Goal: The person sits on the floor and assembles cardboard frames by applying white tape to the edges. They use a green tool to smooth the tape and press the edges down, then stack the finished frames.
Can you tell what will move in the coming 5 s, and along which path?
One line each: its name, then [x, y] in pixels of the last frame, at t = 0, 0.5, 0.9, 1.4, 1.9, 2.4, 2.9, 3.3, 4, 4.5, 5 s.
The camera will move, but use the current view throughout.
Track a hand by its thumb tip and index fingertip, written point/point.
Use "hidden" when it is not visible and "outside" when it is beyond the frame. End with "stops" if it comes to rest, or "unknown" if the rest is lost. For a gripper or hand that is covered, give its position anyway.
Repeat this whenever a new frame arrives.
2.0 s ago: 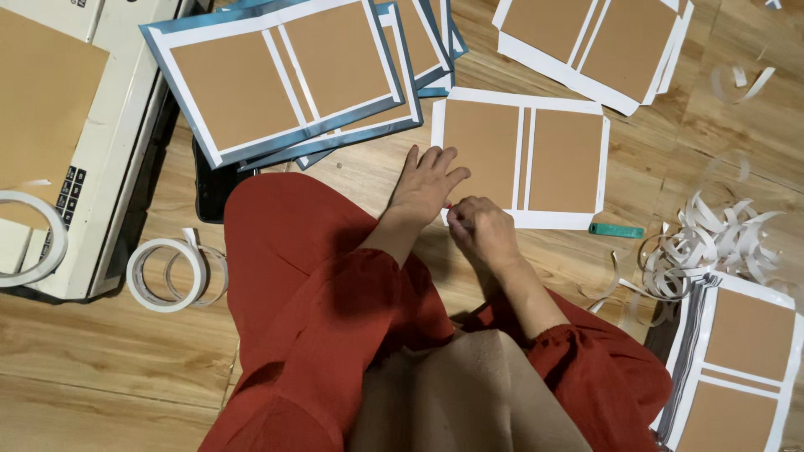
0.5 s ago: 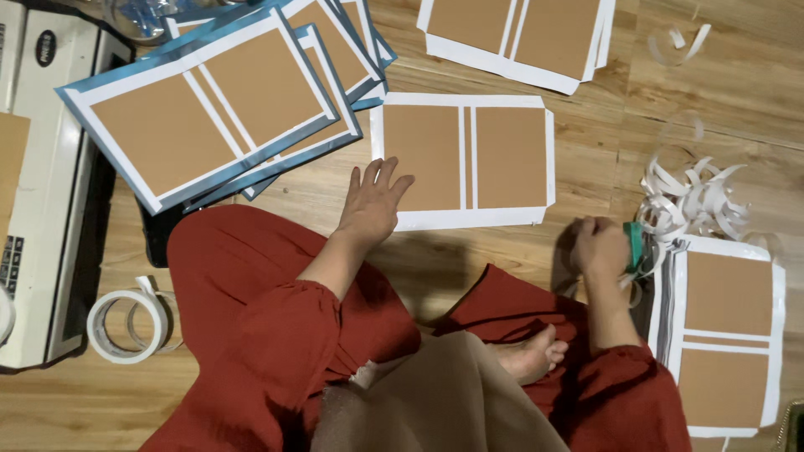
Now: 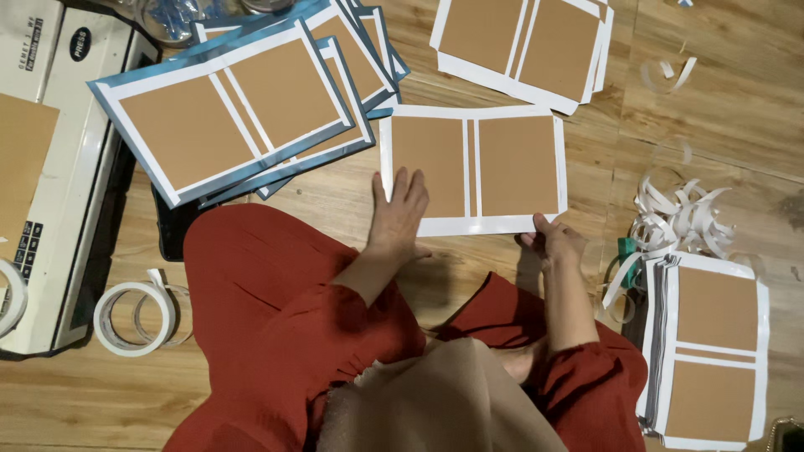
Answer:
green smoothing tool: [627, 260] [627, 260] [627, 260] [627, 260] [627, 260] [627, 260] [627, 260] [627, 250] [664, 233] [412, 215] [386, 235]
left hand: [427, 255]/[420, 191] [447, 219]/[448, 219] [448, 213]/[446, 217] [448, 214]/[443, 205] [447, 214]/[449, 195] [462, 206]/[462, 194] [435, 249]/[412, 199] [391, 211]/[415, 195] [398, 203]/[417, 191] [401, 205]/[410, 195] [396, 201]/[405, 192]
right hand: [539, 216]/[547, 228] [533, 254]/[531, 250] [477, 250]/[485, 222] [481, 226]/[482, 212] [499, 214]/[513, 199] [447, 281]/[455, 229] [502, 253]/[533, 213] [618, 265]/[625, 269] [654, 236]/[671, 239] [413, 229]/[420, 210] [387, 251]/[395, 239]

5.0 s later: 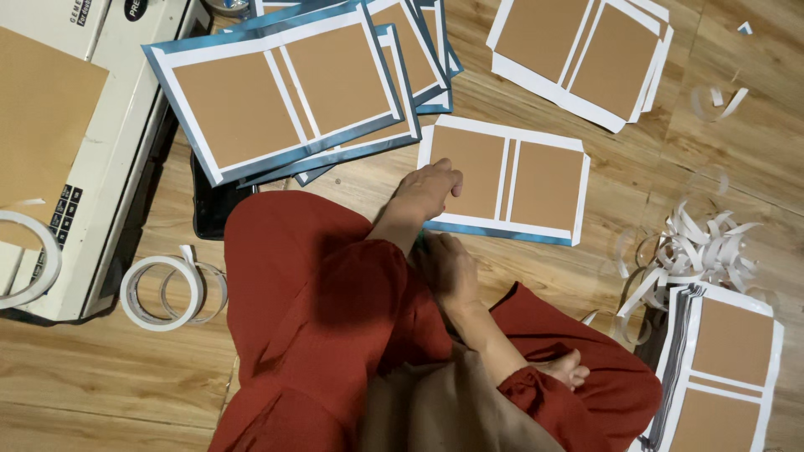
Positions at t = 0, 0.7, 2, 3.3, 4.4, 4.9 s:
cardboard cover with white and blue edges: [506, 180] [504, 183] [503, 201] [528, 183] stops
green smoothing tool: [418, 239] [452, 230] [632, 277] stops
white tape backing strip: hidden hidden [493, 156] [540, 229] [536, 236] [532, 235]
left hand: [429, 204]/[441, 196] [433, 207]/[446, 200] [443, 259]/[461, 248] [468, 227]/[467, 187] [456, 222]/[470, 180] [457, 222]/[471, 180]
right hand: [416, 254]/[425, 243] [450, 243]/[462, 235] [554, 234]/[541, 240] [469, 235]/[471, 227] [471, 249]/[472, 242] [468, 244]/[469, 240]

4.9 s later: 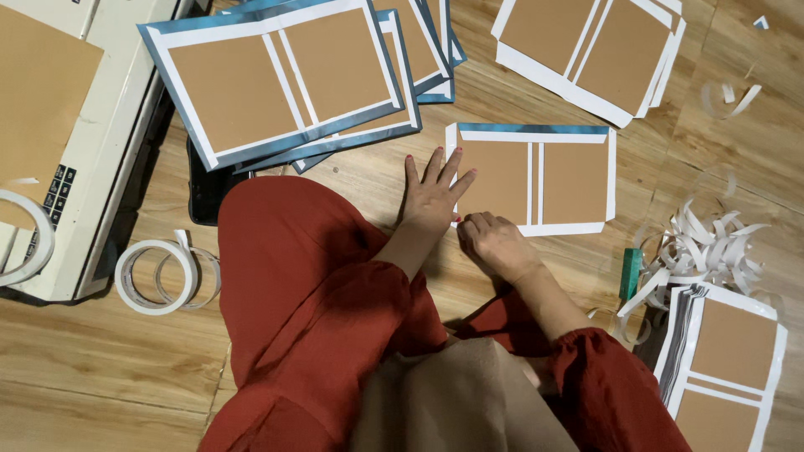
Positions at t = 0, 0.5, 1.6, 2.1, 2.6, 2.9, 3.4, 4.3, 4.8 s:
cardboard cover with white and blue edges: [534, 181] [535, 183] [491, 180] [496, 181] [492, 173] [492, 166] [489, 170] [494, 168] [510, 186]
green smoothing tool: [629, 274] [629, 274] [629, 274] [629, 274] [629, 274] [629, 274] [629, 274] [629, 274] [664, 276]
white tape backing strip: [534, 230] [643, 242] [585, 215] hidden hidden hidden hidden hidden hidden
left hand: [458, 215]/[473, 172] [457, 219]/[473, 171] [481, 239]/[488, 200] [477, 207]/[483, 198] [480, 204]/[474, 201] [486, 208]/[475, 191] [480, 274]/[494, 209] [452, 213]/[434, 165] [447, 213]/[457, 184]
right hand: [469, 237]/[470, 233] [743, 254]/[744, 262] [572, 224]/[575, 231] [619, 241]/[636, 228] [498, 223]/[506, 211] [495, 219]/[511, 207] [494, 215]/[516, 205] [524, 230]/[560, 198] [623, 270]/[653, 282]

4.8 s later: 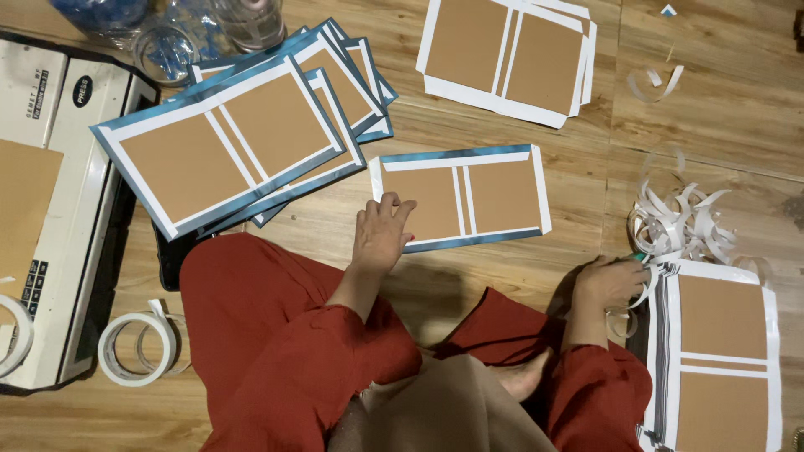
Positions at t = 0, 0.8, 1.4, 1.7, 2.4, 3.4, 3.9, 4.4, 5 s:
cardboard cover with white and blue edges: [462, 198] [461, 191] [463, 192] [466, 194] [472, 195] [466, 184] [471, 173] [463, 173] [458, 176]
green smoothing tool: [638, 259] [386, 252] [549, 222] [536, 218] [517, 224] [585, 243] stops
white tape backing strip: hidden hidden hidden hidden hidden hidden [428, 257] [452, 262] [456, 264]
left hand: [409, 234]/[412, 205] [395, 217]/[410, 202] [396, 222]/[412, 191] [396, 221]/[415, 190] [400, 224]/[412, 192] [422, 236]/[434, 214] [407, 219]/[407, 201] [410, 219]/[403, 205] [409, 217]/[400, 204]
right hand: [598, 260]/[628, 267] [393, 264]/[402, 260] [547, 238]/[556, 219] [531, 237]/[544, 213] [500, 247]/[511, 232] [533, 202]/[528, 208] [558, 136]/[577, 126] [397, 250]/[407, 255] [405, 251]/[411, 251]

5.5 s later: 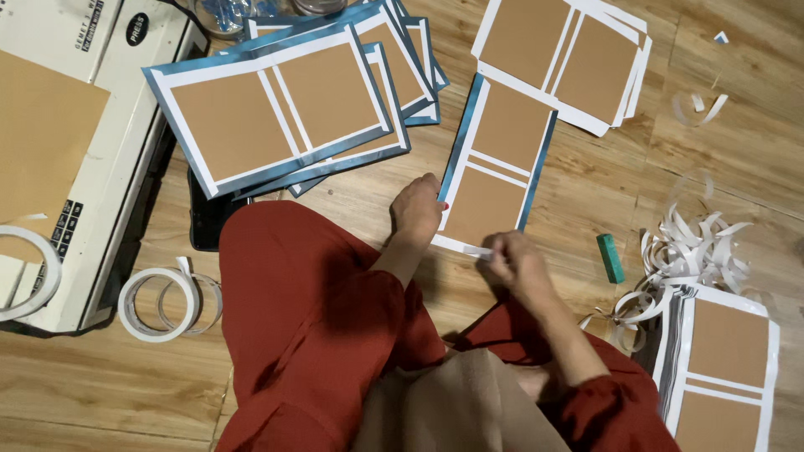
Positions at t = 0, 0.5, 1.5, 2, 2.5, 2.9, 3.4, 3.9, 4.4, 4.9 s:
cardboard cover with white and blue edges: [498, 167] [501, 169] [508, 169] [501, 162] [503, 163] [506, 159] [512, 160] [512, 160] [515, 157] [518, 154]
green smoothing tool: [611, 257] [611, 257] [611, 257] [611, 257] [611, 257] [611, 257] [611, 257] [591, 233] [450, 230] [617, 270]
white tape backing strip: [467, 249] [646, 250] [529, 249] [472, 255] [472, 255] [472, 255] [524, 304] hidden hidden hidden
left hand: [443, 205]/[436, 195] [452, 214]/[439, 188] [465, 236]/[466, 235] [463, 238]/[467, 224] [458, 232]/[463, 219] [451, 216]/[455, 208] [444, 222]/[458, 209] [451, 205]/[474, 201] [440, 199]/[471, 190] [453, 201]/[471, 181]
right hand: [496, 253]/[499, 248] [620, 259]/[620, 254] [503, 256]/[518, 238] [490, 247]/[503, 234] [503, 251]/[512, 233] [533, 233]/[541, 225] [522, 301]/[519, 297] [581, 243]/[594, 238] [454, 243]/[463, 231] [569, 236]/[582, 231]

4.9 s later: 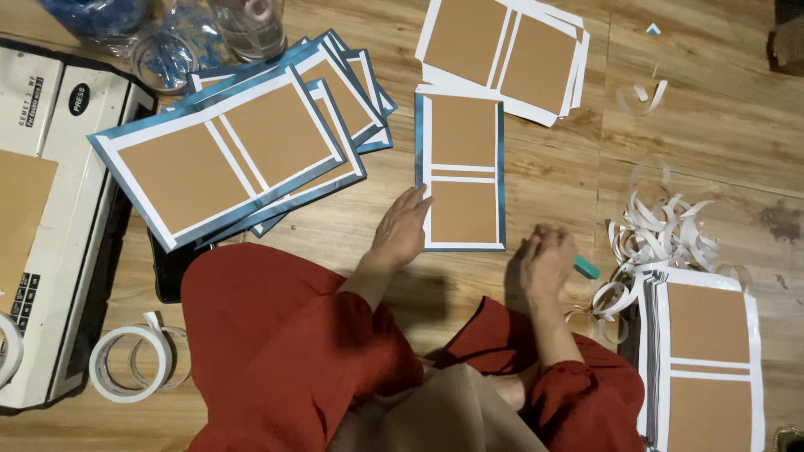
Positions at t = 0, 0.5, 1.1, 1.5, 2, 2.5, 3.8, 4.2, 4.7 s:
cardboard cover with white and blue edges: [462, 169] [477, 200] [462, 176] [455, 174] [453, 174] [453, 175] [440, 193] stops
white tape backing strip: hidden hidden [471, 256] [484, 249] [488, 248] [483, 250] [518, 226] [592, 213] [587, 207]
left hand: [414, 220]/[430, 197] [446, 213]/[447, 187] [437, 220]/[452, 192] [424, 239]/[427, 205] [422, 241]/[426, 207] [421, 241]/[425, 209] [428, 242]/[431, 235] [427, 244]/[430, 240] [427, 247]/[430, 245]
right hand: [534, 239]/[546, 232] [513, 237]/[543, 215] [500, 232]/[511, 215] [437, 263]/[441, 263] [444, 271]/[442, 261] [450, 271]/[451, 264] [559, 236]/[553, 231] [598, 223]/[609, 222] [528, 246]/[544, 230]

